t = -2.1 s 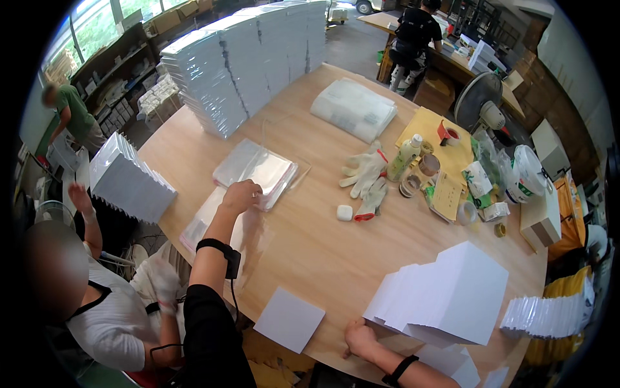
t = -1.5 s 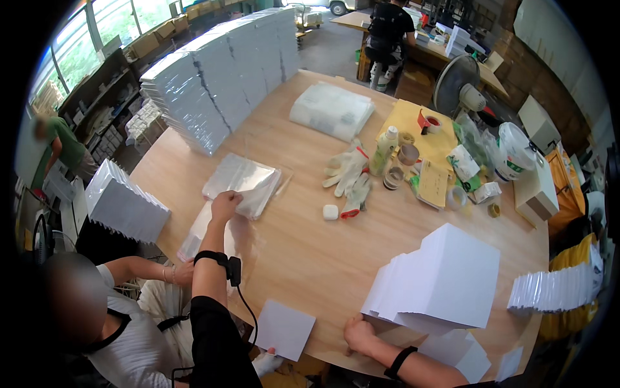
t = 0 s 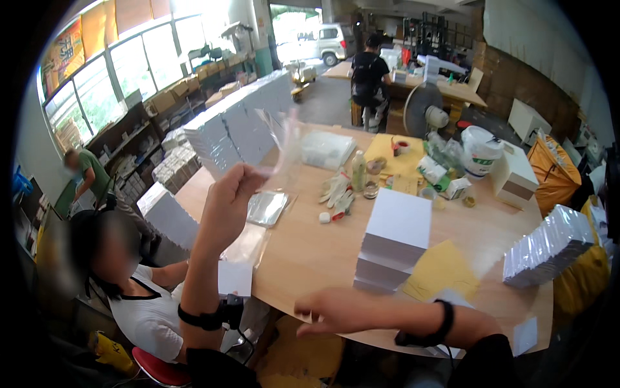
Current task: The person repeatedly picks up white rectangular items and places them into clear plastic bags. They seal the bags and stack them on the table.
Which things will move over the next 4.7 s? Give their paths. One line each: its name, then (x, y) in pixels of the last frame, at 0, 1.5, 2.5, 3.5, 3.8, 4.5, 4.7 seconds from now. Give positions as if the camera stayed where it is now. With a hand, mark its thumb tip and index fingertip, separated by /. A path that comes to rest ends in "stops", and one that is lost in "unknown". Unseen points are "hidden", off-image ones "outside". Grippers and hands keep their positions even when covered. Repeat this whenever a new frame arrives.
bunch of clear plastic bags: (283, 150) (490, 332) stops
left hand: (255, 178)/(257, 181) (453, 355)/(458, 349) (465, 345)/(466, 341) (470, 334)/(468, 331) (470, 342)/(473, 336) (452, 353)/(452, 347) (443, 353)/(443, 342)
right hand: (302, 335)/(306, 314) (491, 343)/(492, 332) (478, 359)/(485, 348) (475, 367)/(482, 353) (475, 366)/(484, 352) (493, 350)/(498, 342) (475, 352)/(476, 347)

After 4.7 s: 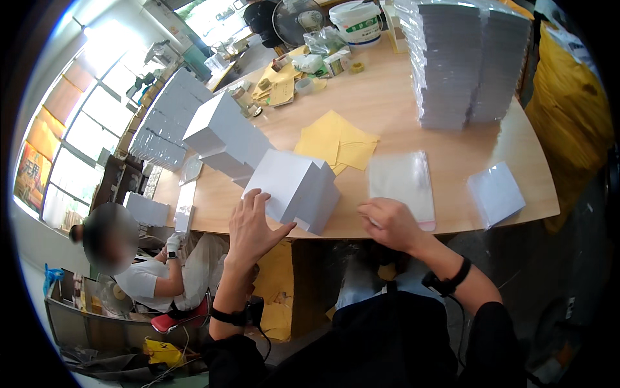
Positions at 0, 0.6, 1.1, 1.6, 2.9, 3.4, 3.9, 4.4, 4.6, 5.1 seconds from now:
stack of white paper cards: (279, 182) (282, 180) (282, 179) (275, 173) (274, 167) (274, 156) (439, 249) (424, 253) (425, 255) (415, 240)
left hand: (285, 219)/(266, 202) (282, 220)/(267, 196) (278, 214)/(265, 192) (266, 208)/(259, 189) (273, 181)/(264, 166) (271, 169)/(266, 156) (393, 212)/(393, 205) (394, 219)/(392, 210) (390, 214)/(390, 209) (392, 210)/(391, 206)
right hand: (367, 220)/(364, 212) (302, 195)/(306, 206) (302, 195)/(309, 207) (284, 159)/(289, 177) (292, 172)/(292, 148) (296, 164)/(295, 140) (459, 258)/(454, 250) (444, 256)/(437, 251) (445, 256)/(438, 251) (435, 242)/(428, 240)

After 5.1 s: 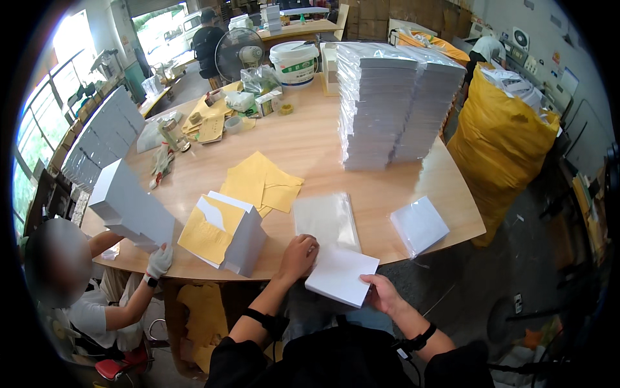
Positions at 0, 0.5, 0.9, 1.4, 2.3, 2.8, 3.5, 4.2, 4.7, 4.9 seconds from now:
stack of white paper cards: (342, 275) (343, 269) (344, 262) (345, 260) (342, 252) (338, 266) (333, 262) (335, 258) (332, 251) (332, 250)
clear plastic bag: (325, 223) (324, 223) (322, 226) (320, 221) (323, 225) (324, 231) (325, 234) (327, 238) stops
left hand: (316, 250)/(315, 246) (305, 250)/(295, 248) (305, 255)/(310, 252) (306, 261)/(309, 252) (312, 258)/(322, 254) (318, 255)/(320, 248) (314, 260)/(319, 255) (326, 273)/(330, 265) (326, 279)/(330, 280) (320, 275)/(325, 279)
right hand: (362, 275)/(355, 274) (364, 276)/(356, 273) (363, 272)/(356, 267) (361, 271)/(359, 263) (355, 267)/(351, 261) (349, 284)/(343, 291) (346, 280)/(337, 286) (348, 276)/(341, 282) (359, 282)/(354, 284) (362, 277)/(362, 280)

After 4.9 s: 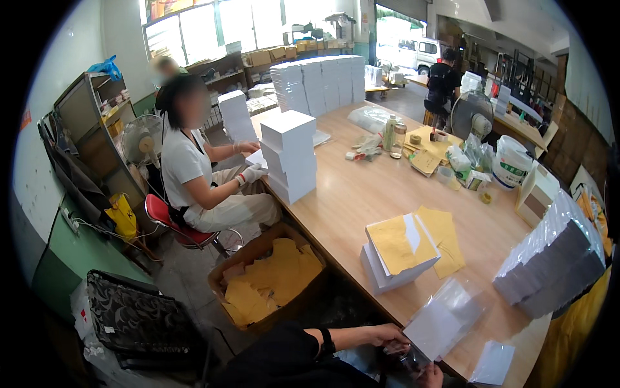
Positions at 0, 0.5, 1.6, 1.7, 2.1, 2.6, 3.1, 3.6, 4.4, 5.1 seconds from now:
stack of white paper cards: (434, 330) (433, 332) (436, 328) (435, 327) (433, 329) (437, 328) (427, 335) (424, 332) (427, 332) (495, 353)
clear plastic bag: (442, 321) (440, 325) (441, 324) (440, 324) (439, 325) (442, 324) (433, 330) (430, 328) (431, 328) (495, 353)
left hand: (410, 338)/(409, 344) (402, 331)/(398, 342) (416, 374)/(419, 370) (416, 374)/(419, 370) (371, 357)/(370, 352) (388, 339)/(404, 337) (392, 330)/(389, 331) (397, 321)/(396, 340) (402, 327)/(391, 339) (471, 365)/(454, 373)
right hand: (427, 366)/(423, 367) (430, 365)/(417, 368) (423, 375)/(412, 371) (427, 374)/(414, 371) (435, 352)/(417, 354) (424, 371)/(436, 362) (431, 364)/(426, 367) (431, 357)/(419, 358) (426, 355)/(416, 363) (498, 378)/(498, 374)

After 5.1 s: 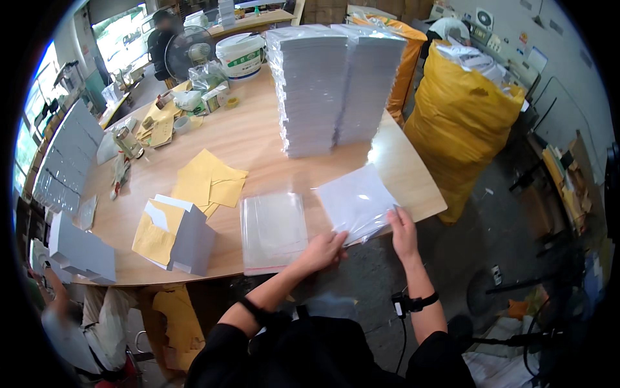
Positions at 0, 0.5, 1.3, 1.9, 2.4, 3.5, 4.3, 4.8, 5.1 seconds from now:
bunch of clear plastic bags: (274, 231) (272, 225) (272, 226) (277, 227) (279, 219) stops
stack of white paper cards: (356, 202) (376, 205) stops
clear plastic bag: (356, 202) (376, 205) stops
torn yellow paper sheet: (157, 233) (157, 233) (157, 233) (157, 233) (157, 233) (121, 262) hidden hidden hidden
stack of white paper cards: (163, 232) (163, 232) (163, 232) (163, 232) (163, 232) (163, 229) (164, 228) (190, 284) (283, 250)
left hand: (344, 233)/(342, 251) (301, 235)/(304, 228) (266, 271)/(254, 245) (265, 270)/(260, 258) (252, 273)/(247, 263) (112, 261)/(114, 263) (160, 246)/(176, 248) (176, 306)/(180, 292) (257, 259)/(255, 247)
right hand: (390, 214)/(387, 209) (414, 206)/(414, 201) (279, 275)/(273, 258) (304, 243)/(315, 221) (301, 231)/(303, 216) (190, 218)/(195, 202) (189, 212)/(197, 205) (204, 276)/(202, 274) (306, 255)/(305, 243)

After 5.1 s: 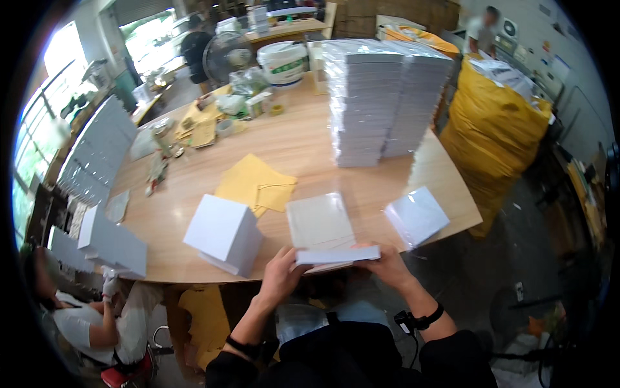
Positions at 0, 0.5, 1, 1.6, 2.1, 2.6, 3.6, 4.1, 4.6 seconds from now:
stack of white paper cards: (337, 256) (385, 246) (384, 257) (349, 273) (337, 264) (335, 259) (326, 250) (335, 247) (337, 248)
clear plastic bag: hidden hidden (322, 231) (320, 232) (318, 224) (316, 222) (313, 221) (318, 228) (319, 222)
left hand: (308, 264)/(307, 253) (357, 249)/(357, 240) (317, 228)/(319, 222) (318, 244)/(319, 239) (315, 226)/(313, 221) (314, 234)/(314, 225) (298, 234)/(290, 230) (294, 250)/(299, 244) (297, 257)/(297, 246)
right hand: (357, 262)/(356, 250) (394, 259)/(398, 247) (399, 270)/(393, 264) (366, 277)/(359, 275) (356, 266)/(348, 268) (353, 263)/(345, 264) (347, 253)/(338, 254) (348, 259)/(343, 256) (348, 262)/(346, 254)

